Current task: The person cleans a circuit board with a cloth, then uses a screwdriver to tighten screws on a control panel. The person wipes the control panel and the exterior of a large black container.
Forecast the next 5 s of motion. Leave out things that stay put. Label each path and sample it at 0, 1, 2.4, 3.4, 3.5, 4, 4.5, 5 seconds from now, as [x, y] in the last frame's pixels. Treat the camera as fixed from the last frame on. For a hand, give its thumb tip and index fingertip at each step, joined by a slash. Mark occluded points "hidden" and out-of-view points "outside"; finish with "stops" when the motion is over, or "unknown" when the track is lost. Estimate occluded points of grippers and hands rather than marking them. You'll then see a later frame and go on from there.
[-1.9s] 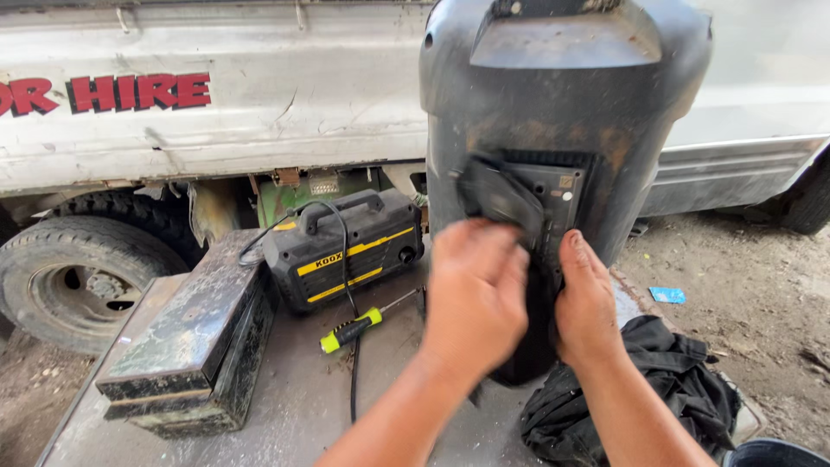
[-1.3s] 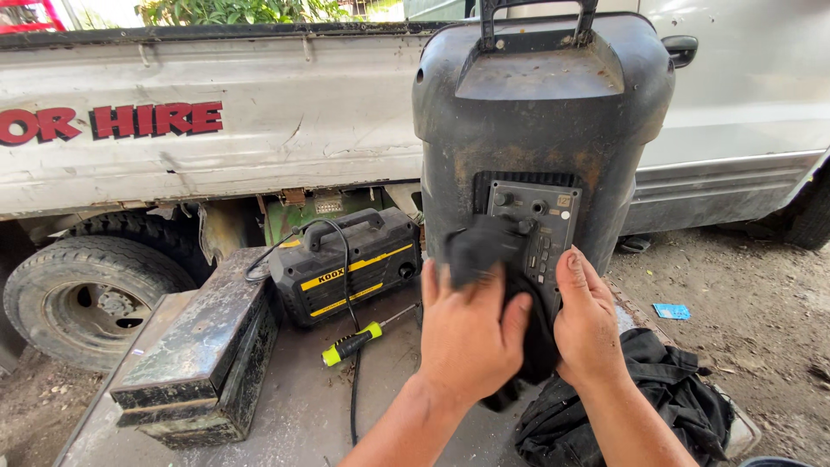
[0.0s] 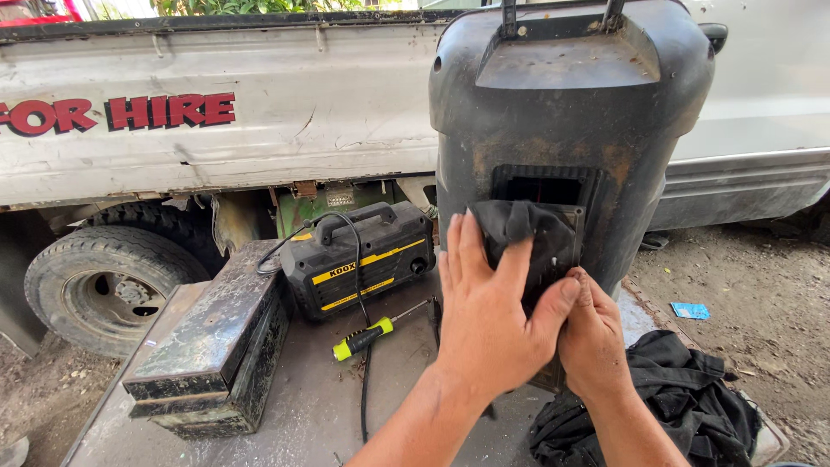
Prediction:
small black cloth: [521, 259] [496, 292] [463, 284] [485, 320] [485, 323] [475, 326] [465, 322] [479, 244]
black control panel with knobs: [545, 285] [543, 297] [526, 313] [551, 310] [549, 311] [532, 312] [518, 307] [528, 306]
left hand: [573, 280]/[520, 212] [511, 221]/[528, 208] [430, 238]/[434, 247] [489, 256]/[504, 254] [492, 260]/[504, 254] [479, 249]/[485, 251] [465, 246]/[473, 244] [479, 283]/[484, 241]
right hand: [580, 278]/[553, 283] [582, 283]/[548, 281] [564, 293]/[542, 303] [596, 286]/[561, 290] [596, 294]/[563, 295] [570, 286]/[546, 293] [552, 283]/[532, 283] [557, 283]/[536, 281]

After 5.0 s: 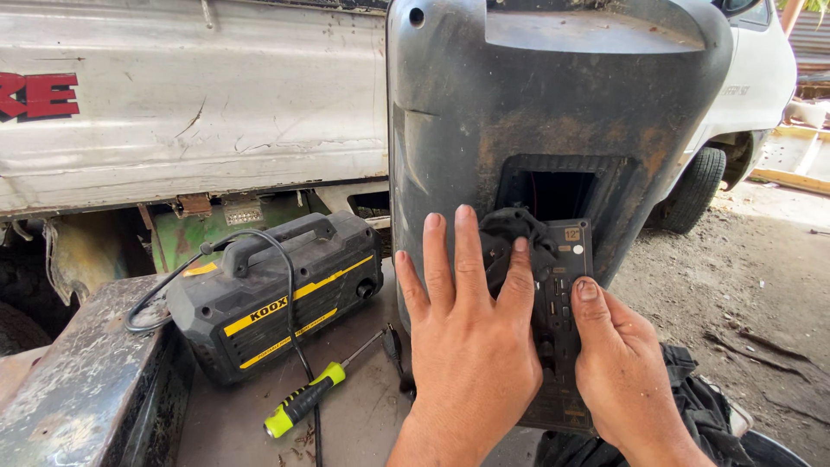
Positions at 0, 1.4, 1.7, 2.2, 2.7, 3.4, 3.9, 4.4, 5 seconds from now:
small black cloth: [508, 253] [521, 291] [518, 307] [519, 298] [527, 293] [506, 290] [498, 287] [498, 282] [502, 276]
black control panel with knobs: [551, 324] [560, 308] [567, 298] [563, 295] [562, 289] [543, 274] [536, 269] [535, 269] [554, 251]
left hand: [513, 306]/[517, 249] [542, 303]/[531, 304] [536, 325]/[510, 327] [532, 311]/[519, 313] [548, 315]/[538, 294] [521, 312]/[529, 269] [521, 313]/[525, 260] [527, 304]/[528, 266] [532, 285]/[535, 271]
right hand: [591, 293]/[552, 292] [618, 268]/[569, 272] [634, 266]/[581, 264] [618, 264]/[570, 256] [617, 294]/[575, 286] [595, 277]/[557, 277] [582, 271]/[547, 273] [578, 268]/[545, 274] [607, 240]/[561, 238]

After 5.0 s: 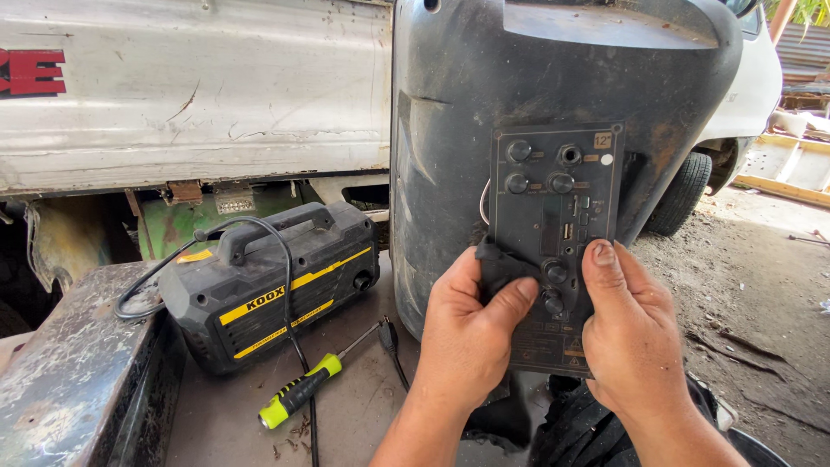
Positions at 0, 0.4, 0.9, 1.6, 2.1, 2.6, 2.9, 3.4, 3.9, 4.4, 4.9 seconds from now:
small black cloth: [502, 275] [496, 276] [452, 367] [395, 407] stops
black control panel with knobs: [552, 250] [565, 270] [586, 257] [536, 274] [483, 303] [476, 288] [466, 276] [473, 265] [470, 267] [472, 257] [477, 259]
green and black screwdriver: [316, 375] [316, 375] [316, 375] [323, 366] [352, 390] [373, 401] [372, 368] [306, 285] [288, 264] [284, 257] [264, 295]
left hand: [532, 284]/[535, 270] [516, 278]/[538, 288] [382, 269]/[399, 284] [308, 395]/[301, 364] [345, 399]/[350, 393] [366, 427]/[357, 412] [370, 398]/[358, 374] [271, 320]/[255, 297] [222, 261]/[207, 263] [241, 288]/[225, 243] [194, 332]/[180, 297]
right hand: [606, 241]/[559, 238] [595, 288]/[539, 282] [601, 279]/[561, 271] [556, 287]/[499, 287] [491, 326]/[465, 309] [469, 319]/[461, 308] [459, 308]/[447, 298] [457, 290]/[433, 266] [451, 291]/[404, 268] [446, 277]/[402, 252] [457, 282]/[405, 258]

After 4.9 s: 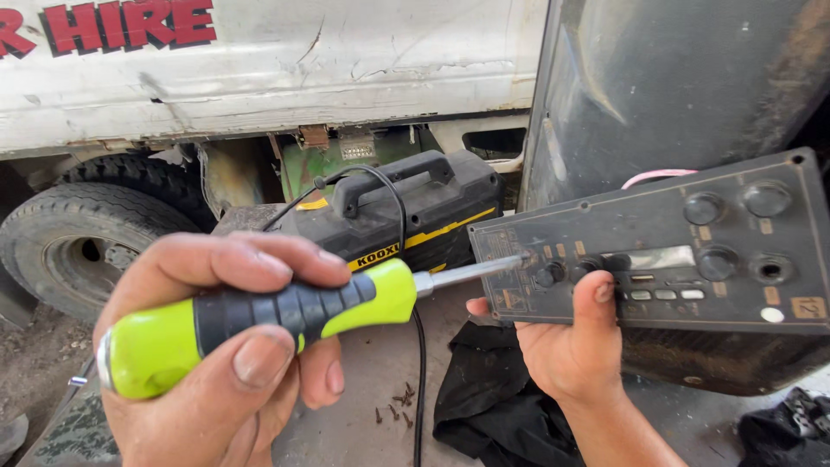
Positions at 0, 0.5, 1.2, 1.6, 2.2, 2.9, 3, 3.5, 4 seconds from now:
black control panel with knobs: [648, 249] [647, 255] [656, 252] [651, 303] [628, 280] [656, 264] [650, 274] [739, 349] [795, 366]
green and black screwdriver: [344, 301] [327, 313] [371, 342] [275, 294] [417, 230] [417, 262] [410, 278] [520, 444] [583, 455]
left hand: [263, 337]/[260, 282] [255, 347]/[215, 279] [250, 374]/[260, 318] [201, 324]/[174, 243] [470, 277]/[448, 216] [462, 298]/[442, 253] [454, 294]/[430, 251] outside/[523, 394] outside/[575, 440]
right hand: [612, 282]/[533, 238] [618, 270]/[538, 227] [644, 263]/[558, 187] [607, 318]/[564, 214] [625, 320]/[537, 236] [546, 327]/[524, 260] [541, 327]/[528, 262] [620, 393]/[597, 302] [736, 411]/[632, 315]

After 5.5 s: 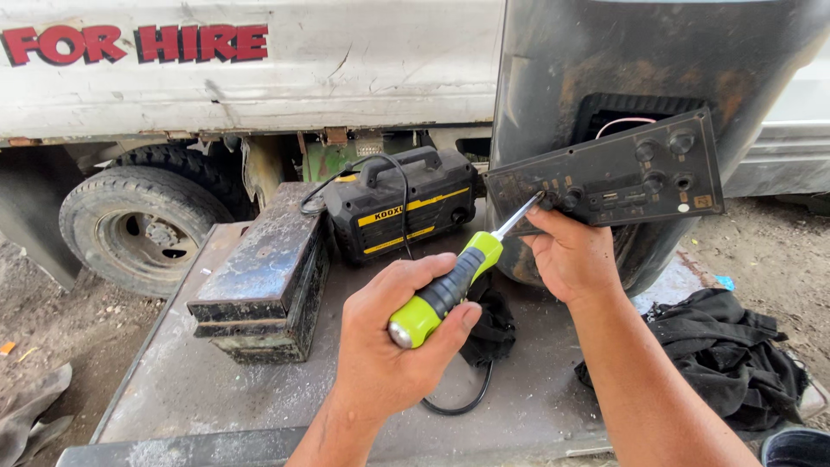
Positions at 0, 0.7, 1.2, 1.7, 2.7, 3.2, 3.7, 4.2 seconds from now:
black control panel with knobs: [606, 179] [625, 180] [624, 180] [634, 180] [613, 187] [607, 193] [604, 190] [588, 205]
left hand: [473, 310]/[452, 261] [474, 313]/[454, 265] [480, 307]/[461, 261] [461, 291]/[429, 254] [462, 270]/[427, 262] [459, 289]/[438, 261] [444, 260]/[436, 273] [458, 283]/[443, 270]
right hand: [533, 207]/[540, 181] [548, 208]/[561, 186] [552, 207]/[562, 185] [556, 205]/[569, 183] [543, 208]/[543, 198] [537, 215]/[537, 208] [535, 214]/[535, 209] [523, 228]/[524, 224]

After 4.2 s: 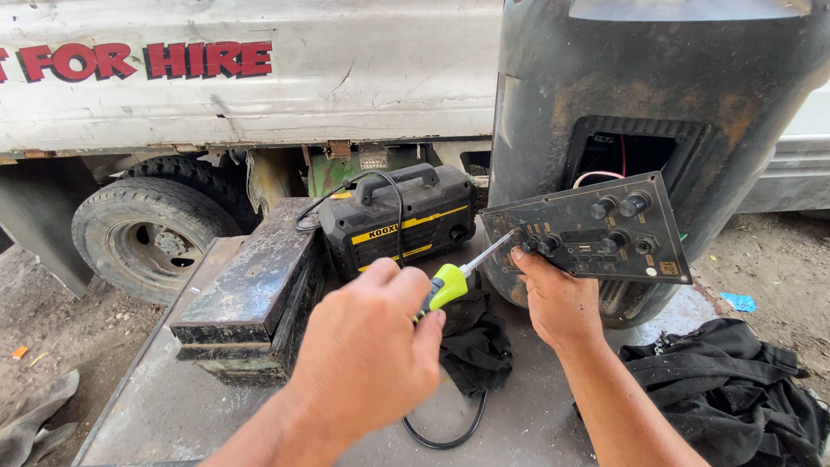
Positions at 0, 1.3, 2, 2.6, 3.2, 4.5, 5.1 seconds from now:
black control panel with knobs: [586, 231] [578, 239] [581, 242] [588, 246] stops
green and black screwdriver: [438, 293] [426, 303] [433, 310] [439, 314] [436, 319] [438, 327] [433, 328]
left hand: [438, 320]/[422, 305] [425, 328]/[408, 293] [424, 340]/[408, 307] [434, 330]/[418, 299] [443, 338]/[424, 310] [439, 319]/[441, 336] [444, 321]/[442, 333]
right hand: [518, 253]/[519, 250] [514, 263]/[517, 261] [515, 267]/[514, 267] [523, 266]/[526, 266] [518, 269]/[518, 269] [519, 274]/[517, 277] [522, 269]/[525, 271]

